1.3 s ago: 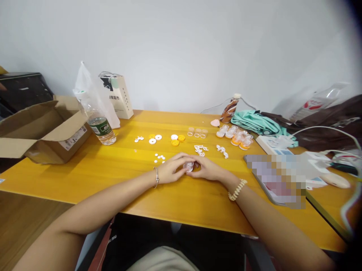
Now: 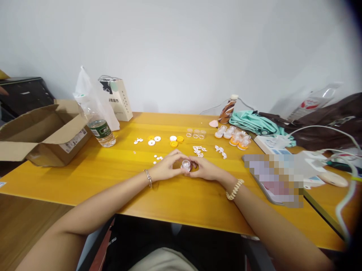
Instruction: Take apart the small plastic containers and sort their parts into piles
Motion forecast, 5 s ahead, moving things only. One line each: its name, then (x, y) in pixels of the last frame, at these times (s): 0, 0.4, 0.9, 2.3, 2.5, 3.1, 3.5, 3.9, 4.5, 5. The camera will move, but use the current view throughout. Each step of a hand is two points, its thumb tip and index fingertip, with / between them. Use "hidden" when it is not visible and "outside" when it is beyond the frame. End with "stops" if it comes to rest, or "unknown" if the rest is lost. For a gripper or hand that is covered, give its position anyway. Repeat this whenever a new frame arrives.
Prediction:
clear plastic dome cap: (186, 165) (185, 165) (185, 165) (181, 160) (179, 150) (184, 131) stops
left hand: (187, 172)/(192, 160) (188, 175)/(190, 161) (188, 172)/(191, 163) (191, 163)/(180, 159) (182, 149)/(177, 145) (184, 134)/(185, 126) (183, 130)/(185, 124) (186, 170)/(189, 166) (185, 166)/(189, 168) (187, 166)/(188, 169)

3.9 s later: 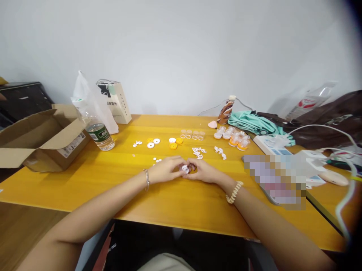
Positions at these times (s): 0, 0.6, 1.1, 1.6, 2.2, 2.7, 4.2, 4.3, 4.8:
white flat cutout plate: hidden hidden (184, 166) (175, 154) (179, 160) (183, 160) stops
white plastic hub piece: (184, 168) (184, 167) (183, 167) (176, 155) (180, 161) (183, 161) stops
left hand: (186, 173)/(188, 168) (184, 169)/(188, 170) (186, 169)/(188, 171) (178, 155)/(179, 153) (183, 165)/(180, 162) (185, 166)/(187, 157) (176, 166)/(182, 159) stops
right hand: (184, 176)/(186, 171) (183, 175)/(186, 171) (184, 175)/(187, 171) (183, 178)/(187, 172) (187, 162)/(187, 167) (186, 162)/(186, 170) unknown

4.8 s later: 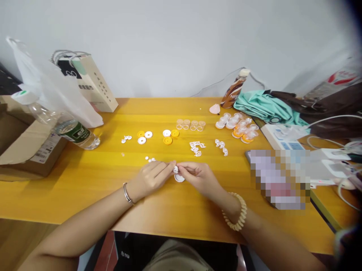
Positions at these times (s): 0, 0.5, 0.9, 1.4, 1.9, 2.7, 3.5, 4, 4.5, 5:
white flat cutout plate: (175, 169) (178, 173) (176, 174) (179, 177) (182, 166) (199, 143) (202, 145) stops
white flat cutout plate: hidden hidden hidden hidden hidden (169, 153) (176, 161) (178, 162) (180, 168) (180, 167)
white plastic hub piece: (175, 170) (177, 173) (176, 176) (179, 177) (176, 165) (169, 154) (175, 161) (178, 162) (179, 168) (180, 168)
left hand: (169, 173)/(175, 164) (171, 174)/(178, 166) (171, 178)/(177, 169) (171, 178)/(180, 170) (176, 170)/(180, 162) (171, 156)/(173, 154) (173, 161)/(176, 160) (175, 168)/(179, 158) (176, 172)/(182, 163) (173, 170)/(182, 164)
right hand: (178, 169)/(172, 172) (178, 172)/(179, 170) (179, 174)/(176, 174) (181, 176)/(175, 177) (183, 167)/(181, 165) (203, 147)/(200, 147) (185, 161)/(184, 158) (181, 167)/(179, 162) (181, 166)/(180, 167) (181, 167)/(181, 167)

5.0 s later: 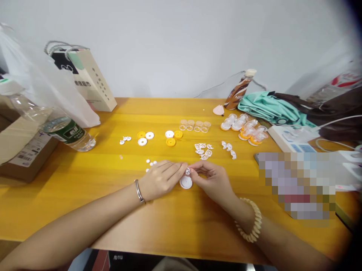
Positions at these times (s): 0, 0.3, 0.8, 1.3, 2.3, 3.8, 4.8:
white flat cutout plate: (188, 172) (189, 171) (189, 171) (189, 172) (186, 171) (185, 178) (203, 153)
white plastic hub piece: (187, 172) (188, 172) (189, 172) (188, 173) (184, 170) (180, 169) (179, 164)
left hand: (179, 175)/(190, 168) (180, 174)/(191, 167) (181, 175)/(193, 168) (180, 177)/(192, 169) (183, 167)/(187, 172) (185, 170)/(180, 180) (178, 166)/(180, 167)
right hand: (189, 172)/(188, 171) (189, 171)/(189, 171) (190, 171)/(190, 173) (191, 171)/(191, 173) (192, 169)/(191, 173) (191, 180)/(185, 184) (205, 152)/(202, 150)

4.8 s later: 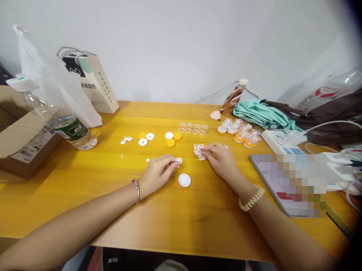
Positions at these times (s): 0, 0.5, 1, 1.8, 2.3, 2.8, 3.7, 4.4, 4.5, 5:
white round disc: (184, 180) (184, 180) (184, 180) (184, 180) (184, 179) (188, 170) (178, 143) stops
white plastic hub piece: (179, 161) (189, 164) (233, 148) (233, 153) (234, 156) stops
left hand: (178, 164)/(179, 165) (184, 172)/(186, 169) (181, 171)/(186, 170) (181, 171)/(185, 171) (185, 187)/(184, 176) (182, 186)/(182, 177) (183, 185)/(184, 175) (183, 185)/(186, 176) (183, 183)/(184, 178) (183, 182)/(180, 181)
right hand: (203, 152)/(200, 151) (192, 164)/(191, 166) (232, 146)/(236, 153) (220, 146)/(216, 144) (186, 192)/(186, 177) (189, 175)/(190, 169) (177, 147)/(184, 143) (187, 188)/(185, 174) (187, 186)/(185, 176) (186, 187)/(187, 182)

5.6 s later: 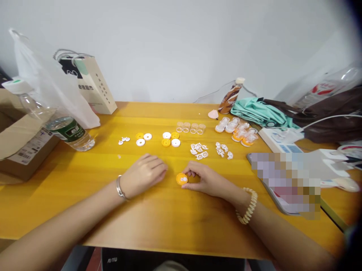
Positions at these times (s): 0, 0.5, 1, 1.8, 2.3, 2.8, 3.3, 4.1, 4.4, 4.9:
small white gear: (184, 179) (184, 178) (183, 178) (172, 170) (164, 164) (153, 163) (151, 163) (148, 163) stops
left hand: (164, 171)/(164, 171) (148, 168)/(148, 167) (178, 180)/(180, 178) (183, 180)/(182, 178) (162, 166)/(163, 165) (152, 165)/(148, 166) (173, 176)/(173, 174) (179, 178)/(177, 178) stops

